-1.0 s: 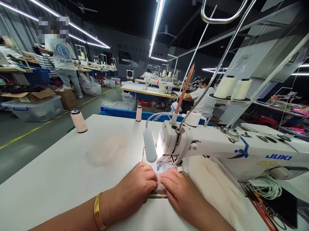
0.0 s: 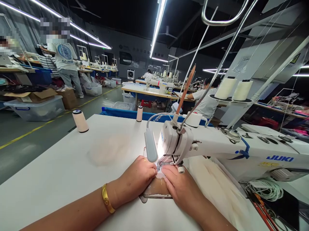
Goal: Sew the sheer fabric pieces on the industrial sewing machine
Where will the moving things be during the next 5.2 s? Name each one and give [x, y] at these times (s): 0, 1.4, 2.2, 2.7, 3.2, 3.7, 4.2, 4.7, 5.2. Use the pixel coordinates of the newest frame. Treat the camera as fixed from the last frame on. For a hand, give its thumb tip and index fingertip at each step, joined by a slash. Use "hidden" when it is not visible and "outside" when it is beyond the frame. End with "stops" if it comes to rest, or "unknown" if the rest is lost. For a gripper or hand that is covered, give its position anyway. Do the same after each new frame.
sheer pale pink fabric piece: [159, 171] [161, 186] [160, 180] [159, 176] [157, 169] [154, 168] [144, 190] [154, 196] [158, 197]
left hand: [153, 171]/[151, 181] [156, 184]/[153, 192] [154, 184]/[153, 195] [150, 186]/[152, 196] [151, 174]/[153, 182] [151, 175]/[152, 172] [139, 177]/[140, 174] [145, 173]/[145, 180] [151, 176]/[162, 173]
right hand: [169, 176]/[161, 175] [174, 185]/[167, 190] [171, 185]/[161, 189] [171, 185]/[160, 187] [174, 181]/[159, 174] [172, 179]/[159, 173] [161, 201]/[146, 198] [161, 188]/[162, 180] [164, 183]/[168, 196]

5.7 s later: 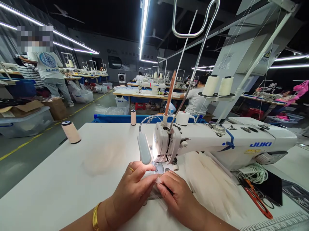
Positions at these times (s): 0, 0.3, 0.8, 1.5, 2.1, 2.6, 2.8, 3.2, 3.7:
sheer pale pink fabric piece: [155, 199] [155, 201] outside [159, 204] [161, 202] [163, 199] [163, 199] [158, 201] [158, 199]
left hand: [148, 175]/[159, 177] [149, 176]/[157, 180] [168, 221]/[166, 230] [151, 181]/[150, 194] [152, 184]/[157, 186] [153, 183]/[157, 182] [153, 184]/[158, 182] [153, 184]/[155, 191] [153, 184]/[154, 194]
right hand: [161, 182]/[165, 195] [161, 184]/[158, 179] [172, 219]/[178, 225] [164, 180]/[161, 183] [166, 180]/[158, 183] [168, 176]/[158, 176] [168, 175]/[158, 174] [159, 204]/[162, 196] [162, 201]/[166, 200]

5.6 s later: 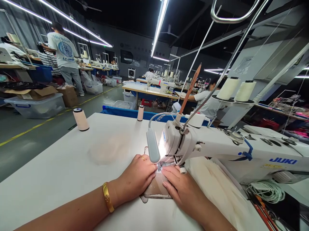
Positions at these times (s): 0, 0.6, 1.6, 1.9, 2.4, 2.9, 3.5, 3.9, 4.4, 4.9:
sheer pale pink fabric piece: [157, 180] [156, 175] [156, 172] [156, 173] [155, 167] [148, 160] outside [92, 194] [105, 153] [104, 154]
left hand: [153, 171]/[156, 174] [154, 189]/[152, 191] [152, 184]/[152, 195] [151, 183]/[153, 193] [152, 177]/[155, 183] [148, 177]/[149, 181] [114, 199]/[115, 209] [87, 157]/[83, 165] [93, 135]/[91, 141] [90, 139]/[89, 143]
right hand: [167, 180]/[160, 176] [168, 184]/[159, 181] [170, 182]/[159, 181] [170, 181]/[160, 181] [168, 176]/[160, 169] [168, 177]/[159, 174] [126, 207]/[135, 206] [109, 178]/[122, 176] [117, 132]/[118, 135] [117, 134]/[119, 135]

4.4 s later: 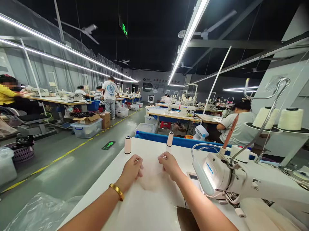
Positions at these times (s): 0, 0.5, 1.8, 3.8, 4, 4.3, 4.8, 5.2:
left hand: [146, 157]/[142, 162] [141, 160]/[140, 164] [139, 160]/[140, 158] unknown
right hand: [157, 155]/[158, 158] [157, 157]/[158, 158] [158, 158]/[160, 158] outside outside outside outside outside

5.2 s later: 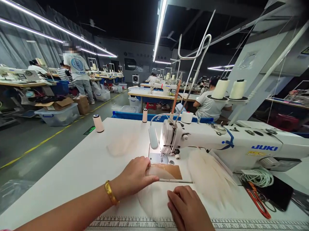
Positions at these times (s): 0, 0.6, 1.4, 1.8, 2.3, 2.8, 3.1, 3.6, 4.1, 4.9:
sheer pale pink fabric piece: [158, 194] [162, 188] [163, 185] [162, 187] [162, 188] [162, 188] [162, 189] [163, 185] [164, 183] [163, 180]
left hand: [154, 175]/[147, 174] [161, 173]/[157, 176] [163, 168]/[159, 170] [164, 169]/[158, 171] [162, 170]/[158, 172] [163, 169]/[162, 170] [159, 168]/[155, 173] [160, 166]/[158, 174] [158, 171]/[160, 171] [155, 185]/[159, 180]
right hand: [172, 202]/[168, 196] [163, 169]/[165, 175] [165, 167]/[166, 173] [165, 168]/[167, 175] [166, 168]/[167, 175] [166, 169]/[167, 175] [165, 168]/[167, 173] [167, 165]/[166, 167] [170, 166]/[163, 166] [164, 190]/[163, 175]

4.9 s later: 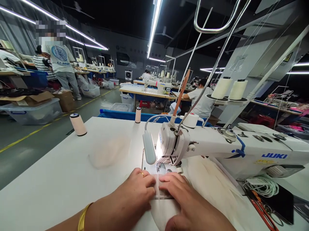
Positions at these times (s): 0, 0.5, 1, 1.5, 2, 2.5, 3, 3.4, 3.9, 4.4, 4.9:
sheer pale pink fabric piece: [161, 199] [161, 175] [162, 172] [160, 186] [160, 187] [160, 184] [160, 174] [162, 177] [160, 179] [160, 178] [160, 174]
left hand: [150, 207]/[155, 200] [151, 180]/[154, 180] [154, 173]/[154, 179] [163, 186]/[156, 197] [155, 186]/[158, 196] [154, 179]/[153, 186] [152, 180]/[155, 186] [154, 181]/[153, 191] [155, 185]/[156, 192] [149, 185]/[155, 191] [152, 175]/[152, 183]
right hand: [163, 212]/[161, 193] [171, 174]/[166, 181] [173, 170]/[168, 177] [167, 187]/[170, 197] [165, 194]/[168, 201] [159, 197]/[163, 191] [168, 176]/[164, 184] [166, 180]/[167, 190] [162, 191]/[163, 193] [164, 186]/[161, 187] [165, 179]/[162, 181]

